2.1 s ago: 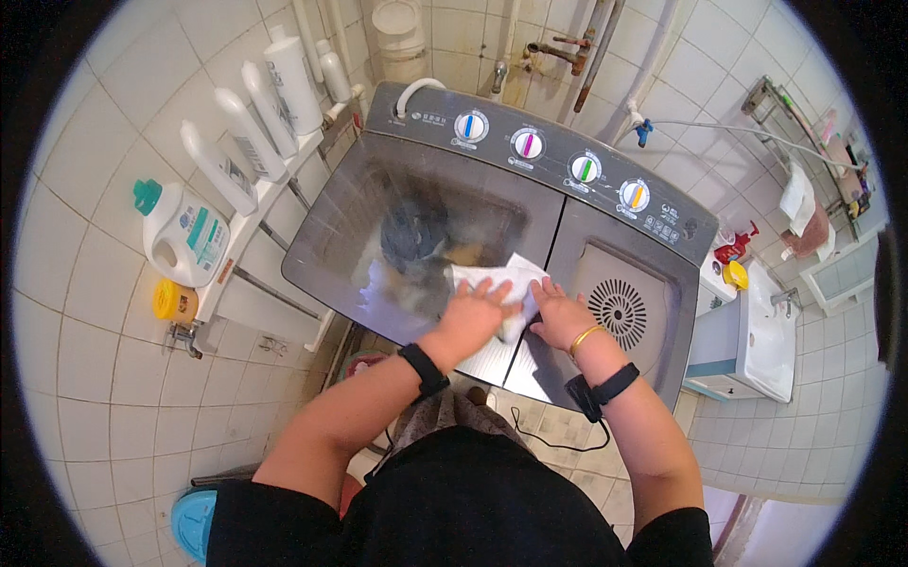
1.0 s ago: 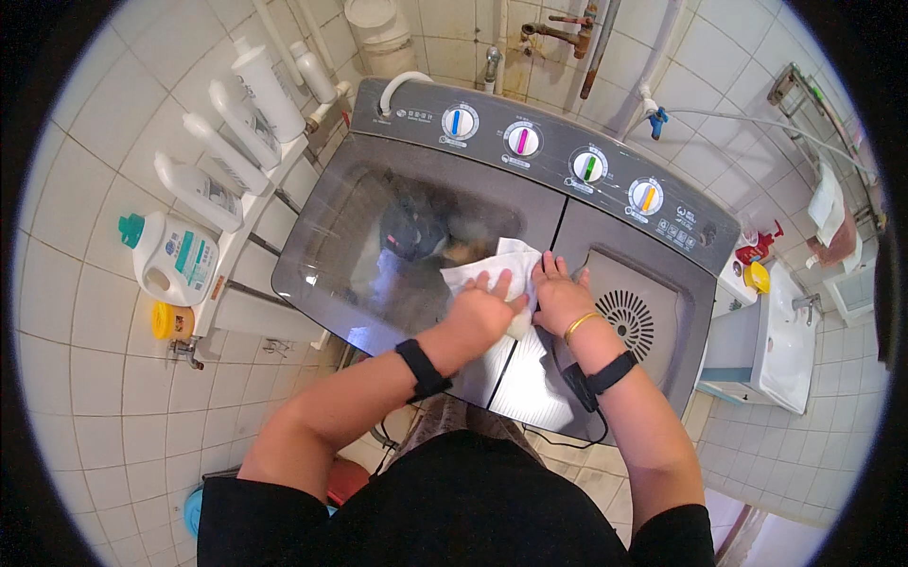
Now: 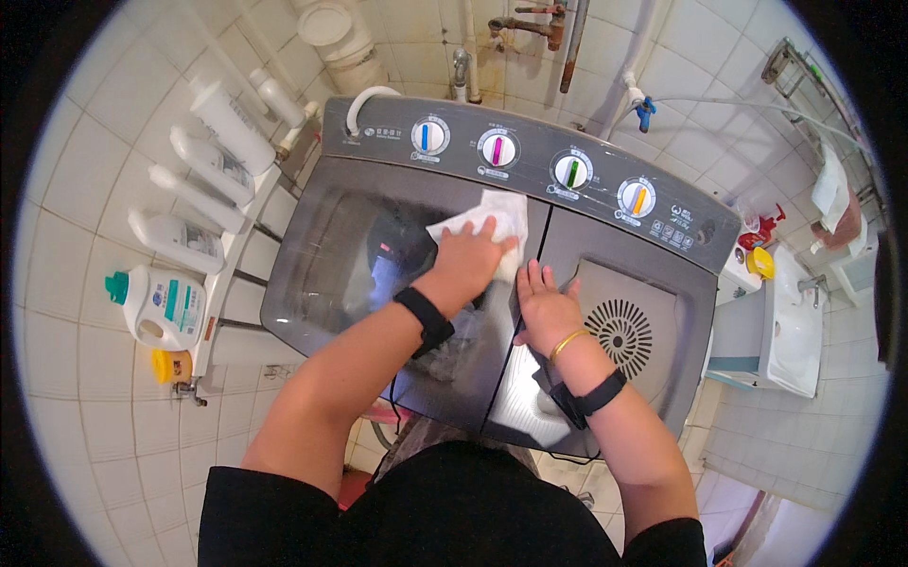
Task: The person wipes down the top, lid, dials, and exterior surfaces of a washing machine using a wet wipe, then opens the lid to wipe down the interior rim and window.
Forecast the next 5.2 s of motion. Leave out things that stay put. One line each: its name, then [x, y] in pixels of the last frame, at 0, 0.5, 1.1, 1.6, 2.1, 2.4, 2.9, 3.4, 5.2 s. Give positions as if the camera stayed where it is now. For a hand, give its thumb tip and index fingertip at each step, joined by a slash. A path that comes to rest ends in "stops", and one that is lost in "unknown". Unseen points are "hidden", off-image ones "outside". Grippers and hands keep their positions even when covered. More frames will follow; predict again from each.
white wet wipe: [491, 224] [490, 261] [495, 258] [508, 220] [511, 316] [511, 282] [487, 351] [457, 379] [394, 306]
left hand: [487, 255]/[512, 238] [482, 295]/[506, 285] [478, 295]/[513, 287] [511, 261]/[532, 251] [496, 350]/[521, 342] [508, 320]/[528, 311] [489, 399]/[499, 383] [448, 422]/[466, 400] [397, 350]/[422, 320]
right hand: [525, 340]/[526, 269] [527, 341]/[527, 273] [528, 343]/[532, 267] [548, 310]/[546, 241] [561, 320]/[549, 278] [547, 327]/[536, 296] [516, 390]/[520, 385] [473, 417]/[477, 413] [505, 370]/[498, 320]

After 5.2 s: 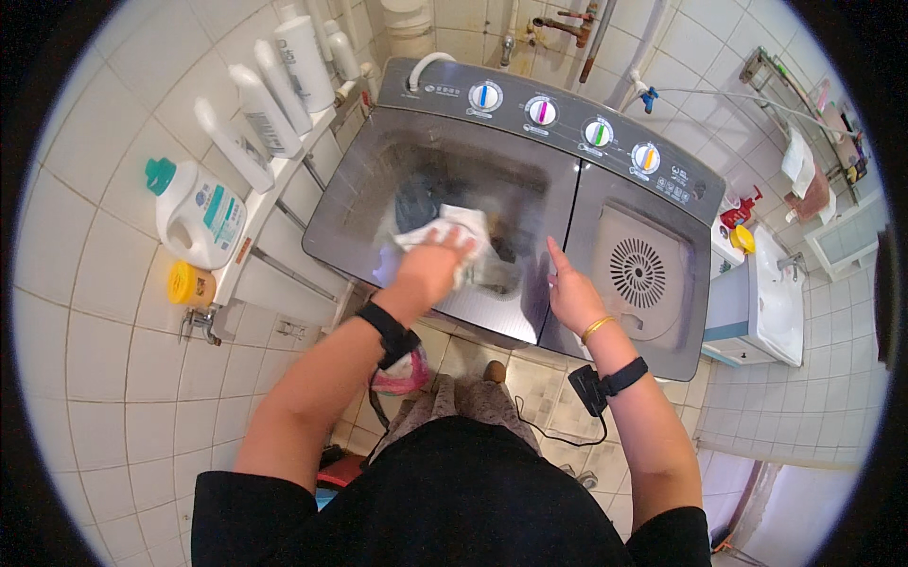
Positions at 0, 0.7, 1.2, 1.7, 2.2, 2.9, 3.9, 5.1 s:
white wet wipe: [451, 231] [493, 221] [474, 184] [497, 169] [562, 162] [511, 142] [580, 163] [531, 125]
left hand: [450, 274]/[476, 246] [473, 250]/[501, 223] [480, 216]/[499, 197] [505, 206]/[525, 186] [557, 193]/[577, 183] [509, 162]/[528, 150] [568, 182]/[584, 177] [526, 147]/[542, 130]
right hand: [556, 286]/[549, 241] [563, 284]/[553, 244] [560, 262]/[546, 226] [558, 239]/[546, 201] [549, 258]/[542, 207] [552, 250]/[540, 199] [550, 253]/[537, 201] unknown

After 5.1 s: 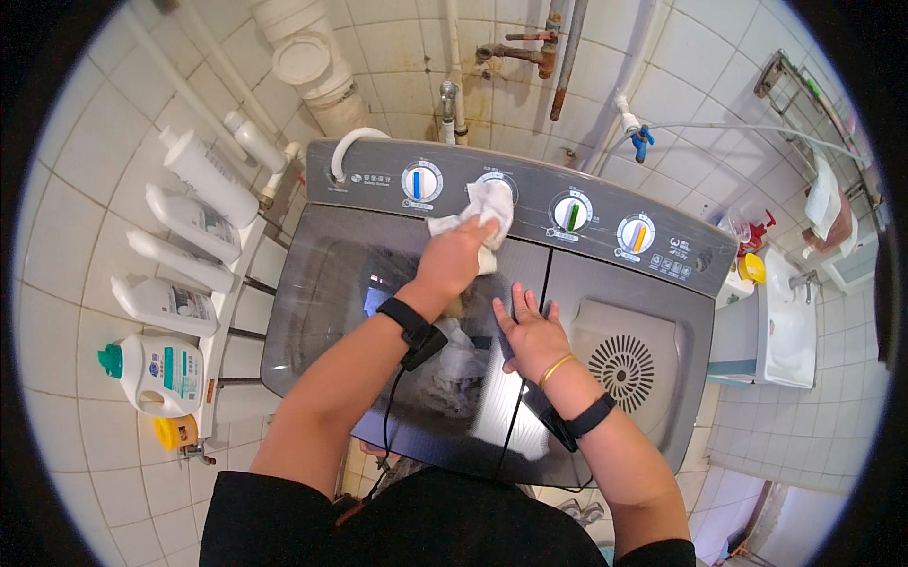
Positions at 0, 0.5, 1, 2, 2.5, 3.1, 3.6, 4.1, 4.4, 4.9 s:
white wet wipe: [481, 213] [477, 151] [449, 200] [443, 179] [388, 165] [396, 175] [407, 217] [437, 217] [442, 207] [447, 215]
left hand: [477, 243]/[495, 217] [470, 189]/[501, 154] [456, 236]/[463, 203] [431, 212]/[454, 189] [392, 205]/[407, 167] [396, 195]/[405, 168] [414, 235]/[428, 217] [443, 231]/[436, 200] [451, 225]/[436, 190] [454, 229]/[433, 195]

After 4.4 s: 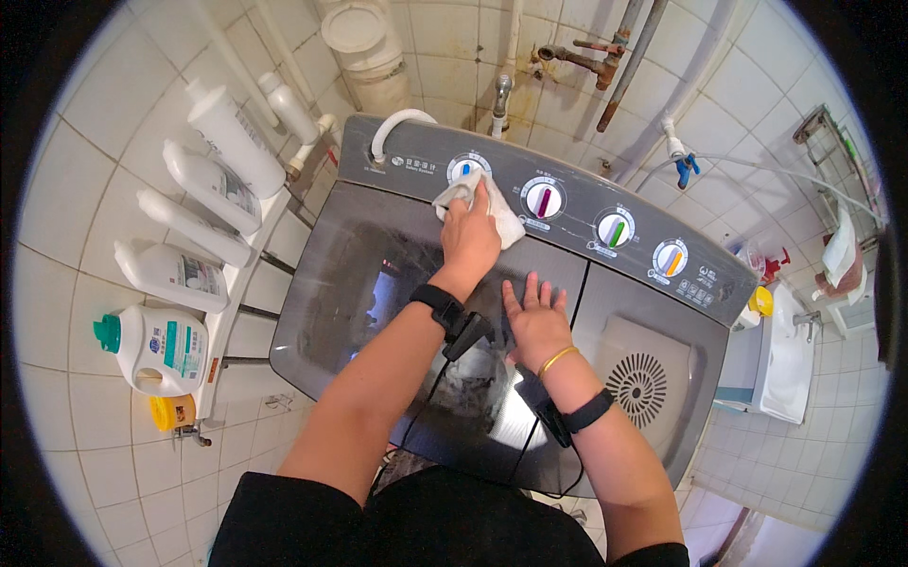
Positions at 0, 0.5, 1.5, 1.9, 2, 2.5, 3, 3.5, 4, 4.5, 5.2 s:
white wet wipe: [484, 203] [487, 211] [490, 210] [487, 216] [485, 212] [444, 194] [447, 170] [470, 215] [494, 226] [509, 211] [522, 229]
left hand: [491, 223]/[479, 184] [492, 227]/[474, 189] [496, 226]/[478, 184] [491, 230]/[479, 185] [489, 227]/[478, 182] [453, 211]/[449, 177] [456, 193]/[460, 161] [479, 223]/[482, 195] [493, 231]/[499, 213] [519, 233]/[531, 209] [532, 254]/[546, 234]

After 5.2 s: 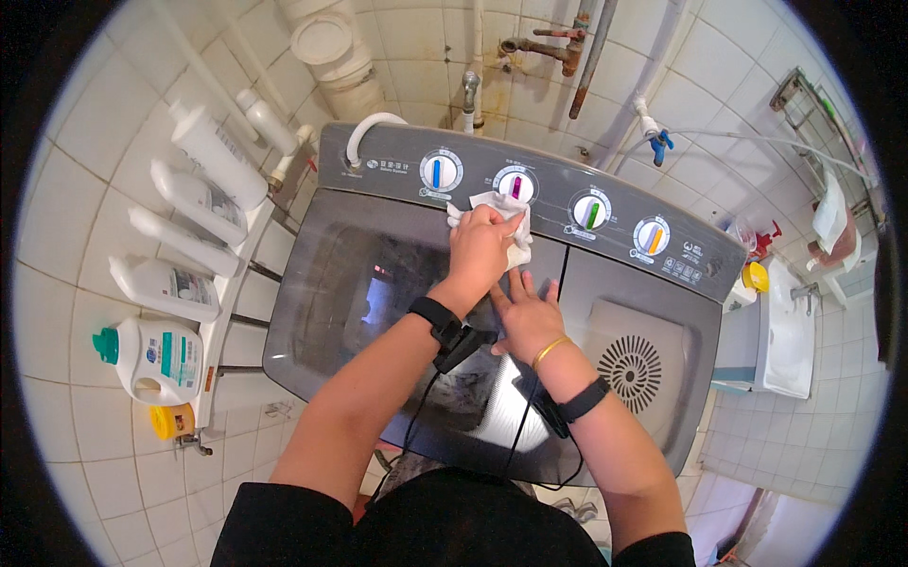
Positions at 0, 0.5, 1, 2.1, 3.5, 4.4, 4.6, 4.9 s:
white wet wipe: [499, 220] [520, 224] [523, 218] [531, 206] [465, 167] [533, 242] [530, 303] [493, 356]
left hand: [511, 243]/[523, 223] [523, 239]/[527, 199] [531, 228]/[523, 188] [531, 215]/[518, 176] [482, 206]/[490, 169] [528, 283]/[560, 267] [519, 343]/[553, 337] [479, 396]/[516, 398]
right hand: [504, 351]/[498, 280] [507, 352]/[510, 294] stops

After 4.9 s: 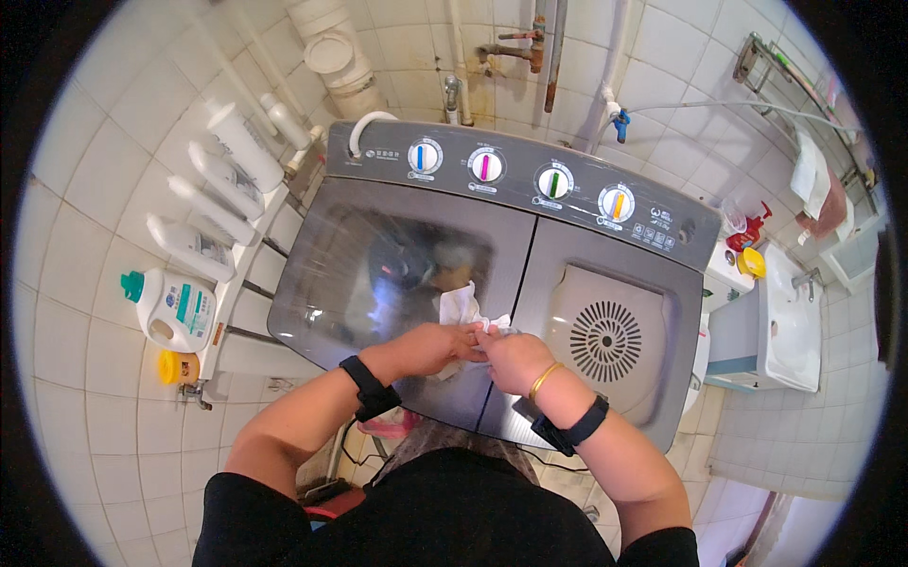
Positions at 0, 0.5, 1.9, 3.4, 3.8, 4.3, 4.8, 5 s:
white wet wipe: [467, 315] [422, 231] [402, 144] [383, 128] [365, 176] [341, 126] [352, 171] [361, 183]
left hand: [454, 354]/[489, 355] [422, 263]/[448, 234] [402, 172]/[420, 141] [377, 164]/[388, 133] [365, 182]/[371, 160] [349, 144]/[354, 117] [355, 187]/[361, 164] [356, 195]/[369, 178]
right hand: [501, 360]/[485, 325] [496, 311]/[493, 268] unknown

